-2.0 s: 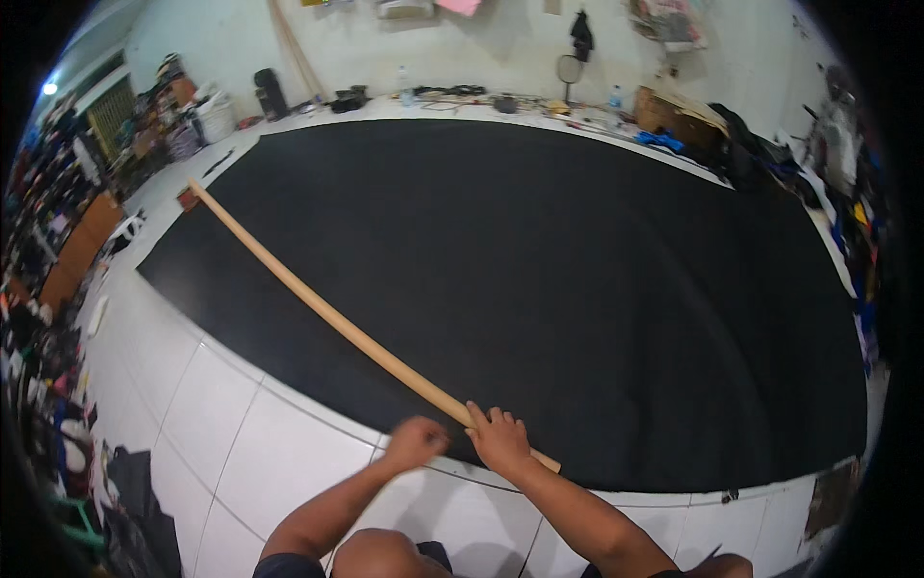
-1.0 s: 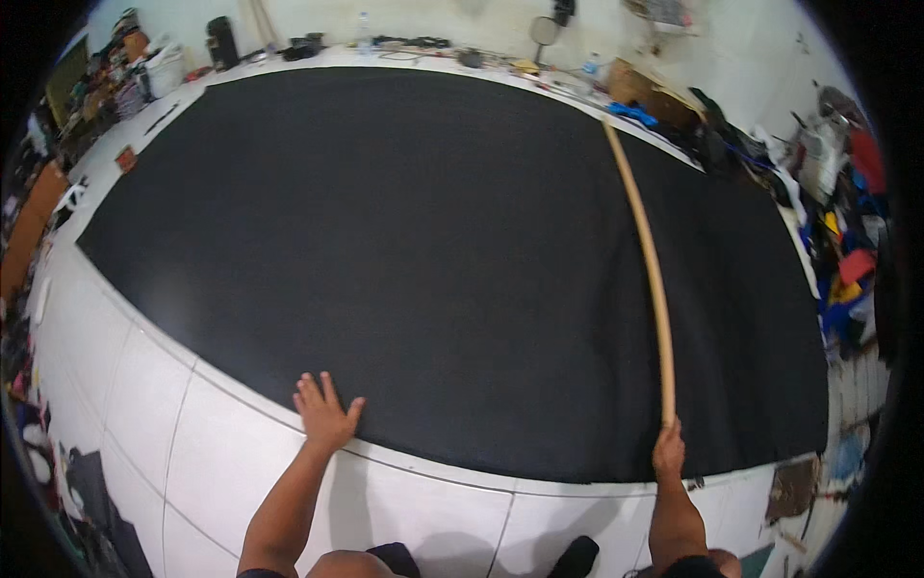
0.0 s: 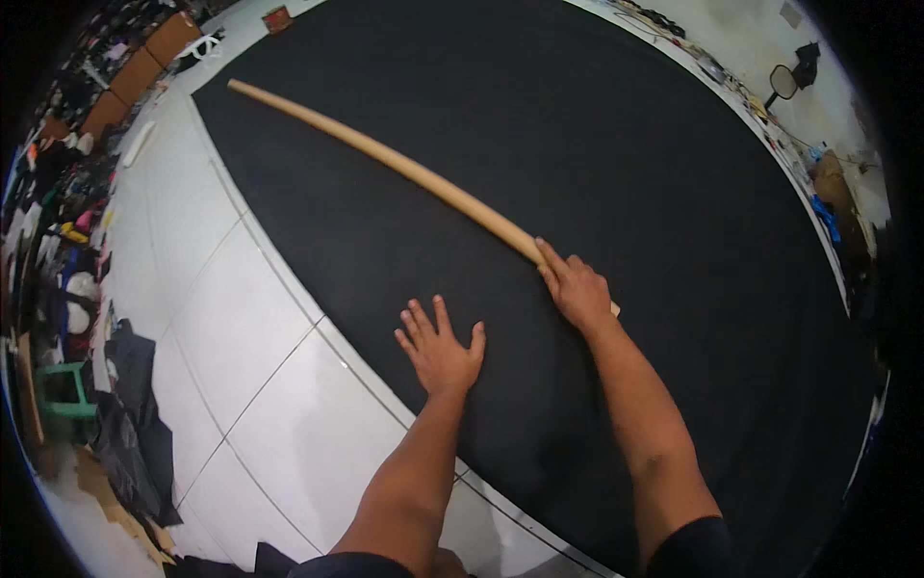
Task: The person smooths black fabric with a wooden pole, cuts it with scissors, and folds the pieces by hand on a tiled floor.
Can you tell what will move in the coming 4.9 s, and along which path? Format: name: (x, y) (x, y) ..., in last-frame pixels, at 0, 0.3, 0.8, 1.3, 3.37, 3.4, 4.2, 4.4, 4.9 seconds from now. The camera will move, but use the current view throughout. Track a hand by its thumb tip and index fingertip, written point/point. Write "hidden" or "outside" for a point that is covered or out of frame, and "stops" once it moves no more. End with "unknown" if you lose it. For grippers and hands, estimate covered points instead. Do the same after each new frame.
long wooden pole: (436, 184) (550, 70) (418, 82) (342, 108) (771, 435) (769, 428) (765, 453) (767, 467) (585, 349)
right hand: (542, 272)/(543, 240) (632, 177)/(637, 159) (482, 174)/(490, 150) (402, 157)/(403, 137) (682, 545)/(703, 534) (680, 544)/(702, 531) (694, 552)/(704, 543) (698, 549)/(711, 541) (600, 520)/(618, 501)

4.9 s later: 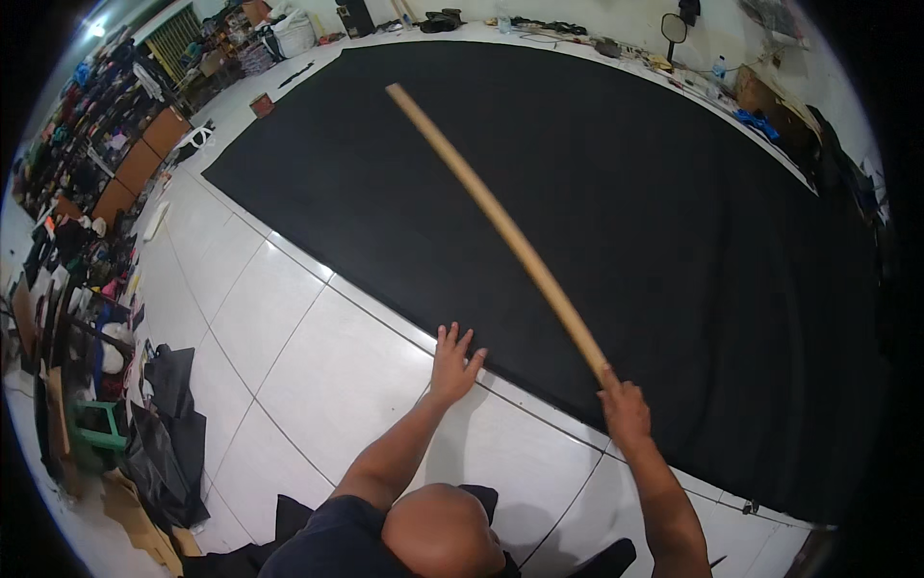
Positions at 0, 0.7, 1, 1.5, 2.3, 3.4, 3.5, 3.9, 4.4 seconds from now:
long wooden pole: (513, 236) (366, 377) (360, 370) stops
large black-handled scissors: (716, 562) (716, 562) (716, 562) (716, 562) (716, 562) (716, 562) (712, 564) (749, 494) (732, 481)
left hand: (483, 353)/(466, 327) (372, 360)/(365, 370) (429, 328)/(406, 300) (483, 348)/(474, 313) (612, 450)/(631, 416) (641, 459)/(646, 453) (638, 459)/(643, 452) (653, 455)/(657, 450) (645, 459)/(659, 448)
right hand: (602, 397)/(608, 369) (598, 404)/(618, 381) (636, 422)/(663, 404) (729, 484)/(732, 475) (676, 379)/(692, 355) outside outside (631, 553)/(625, 560) (636, 518)/(622, 530)

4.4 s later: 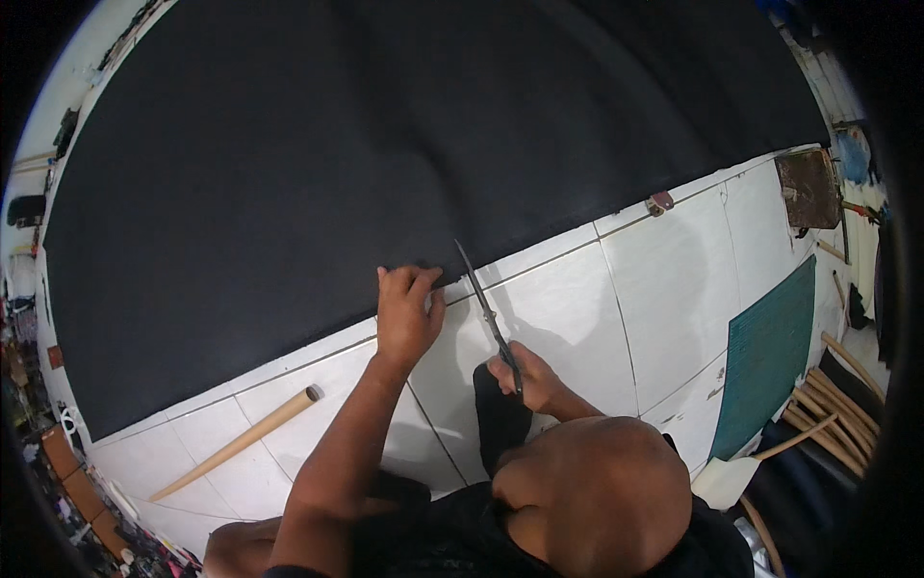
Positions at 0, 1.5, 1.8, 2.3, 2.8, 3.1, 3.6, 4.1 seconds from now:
large black-handled scissors: (489, 316) (458, 286) (455, 275) (442, 247) (428, 211) (410, 175) (392, 135) (395, 135)
left hand: (436, 294)/(437, 272) (446, 314)/(441, 276) (446, 315)/(441, 277) (444, 320)/(440, 280) (447, 325)/(438, 282) (452, 328)/(440, 278) (457, 331)/(442, 280) (482, 321)/(464, 269)
right hand: (490, 359)/(498, 370) (454, 323)/(473, 341) (453, 314)/(471, 332) (437, 283)/(460, 302) (421, 240)/(446, 266) (398, 199)/(424, 229) (381, 154)/(404, 184) (385, 155)/(405, 183)

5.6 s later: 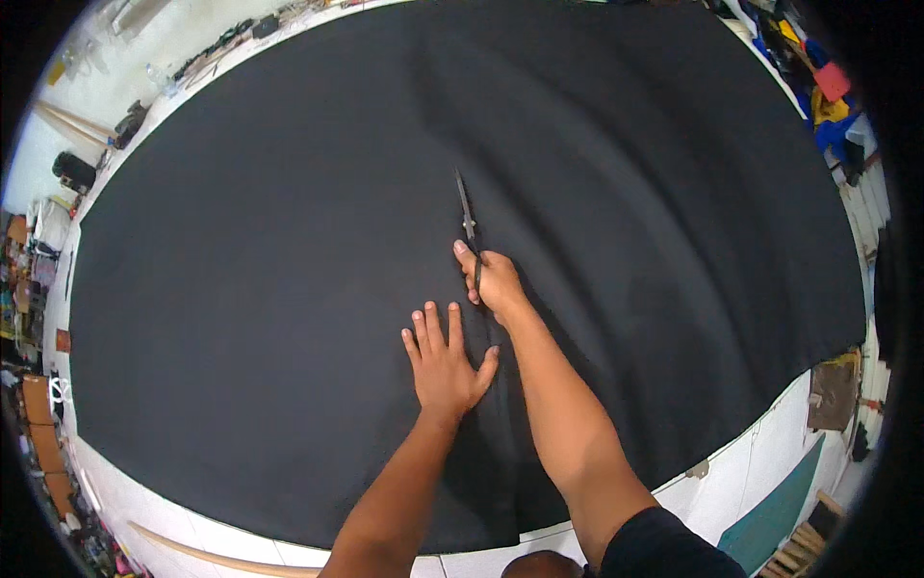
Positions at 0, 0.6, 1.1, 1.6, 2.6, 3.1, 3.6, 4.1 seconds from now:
large black-handled scissors: (469, 231) (457, 129) (458, 114) (430, 47) outside outside outside outside
left hand: (492, 351)/(451, 308) (499, 372)/(457, 331) (507, 400)/(468, 358) (502, 400)/(463, 363) (417, 136)/(393, 120) (421, 144)/(395, 129) (427, 153)/(400, 138) (425, 145)/(399, 133)
right hand: (457, 243)/(468, 272) (466, 237)/(479, 267) (462, 218)/(478, 247) (423, 127)/(441, 151) (422, 75)/(436, 94) (413, 46)/(425, 65) (405, 22)/(416, 37) (408, 16)/(416, 31)

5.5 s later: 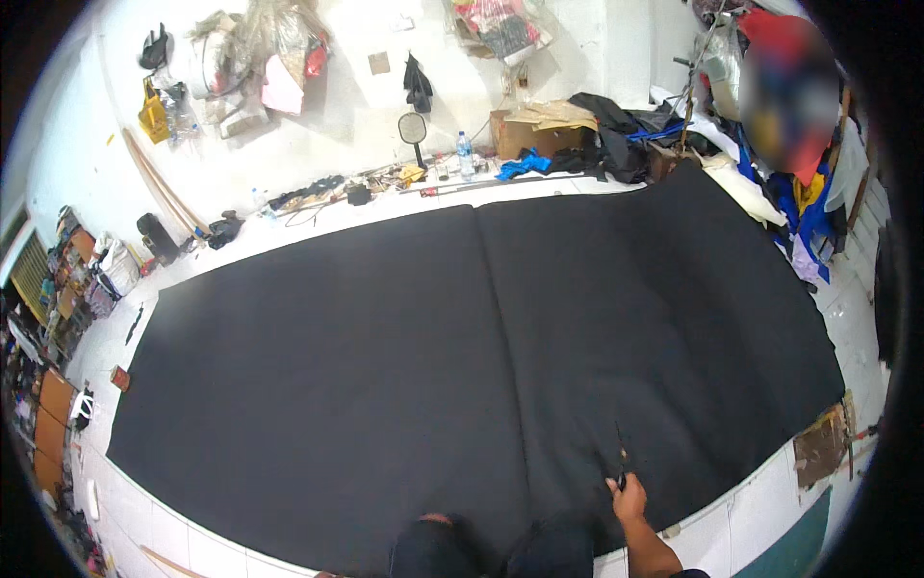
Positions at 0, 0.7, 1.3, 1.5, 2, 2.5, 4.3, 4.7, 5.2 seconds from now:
large black-handled scissors: (624, 457) outside stops
large black fabric sheet: (621, 354) (621, 354) (621, 354) (644, 434) (664, 366) (658, 295) (195, 328) (115, 352) (104, 360)
left hand: (350, 568)/(338, 566) (469, 539)/(465, 523) outside outside outside (702, 455)/(672, 429) unknown
right hand: (609, 482)/(624, 479) outside (552, 546)/(571, 522) (571, 530)/(579, 519) (710, 453)/(686, 460) (658, 384)/(666, 364) (114, 289)/(128, 294) (76, 312)/(84, 318) (78, 327)/(84, 332)

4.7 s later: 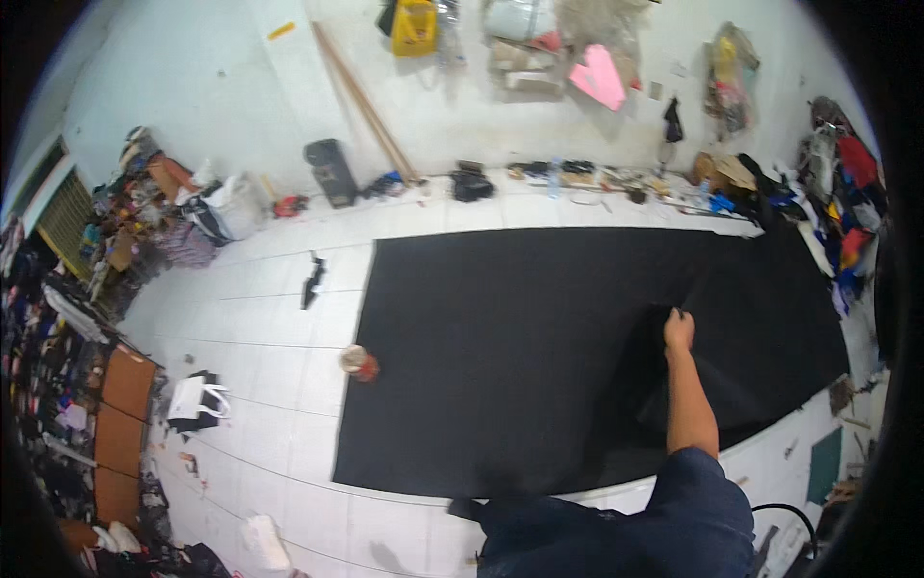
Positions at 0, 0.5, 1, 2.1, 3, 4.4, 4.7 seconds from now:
large black fabric sheet: (729, 340) (626, 356) (514, 351) (358, 231) (437, 382) (416, 322) (405, 306)
left hand: outside/(302, 574) (242, 527)/(247, 531) (165, 366)/(168, 371) (322, 276)/(327, 275) (426, 346)/(437, 348) (396, 238)/(399, 236) (367, 243)/(370, 242)
right hand: (677, 307)/(680, 312) (558, 319)/(570, 325) (464, 354)/(475, 364) (315, 266)/(321, 278) (340, 462)/(341, 464) (347, 476)/(350, 479) (344, 482)/(347, 483)

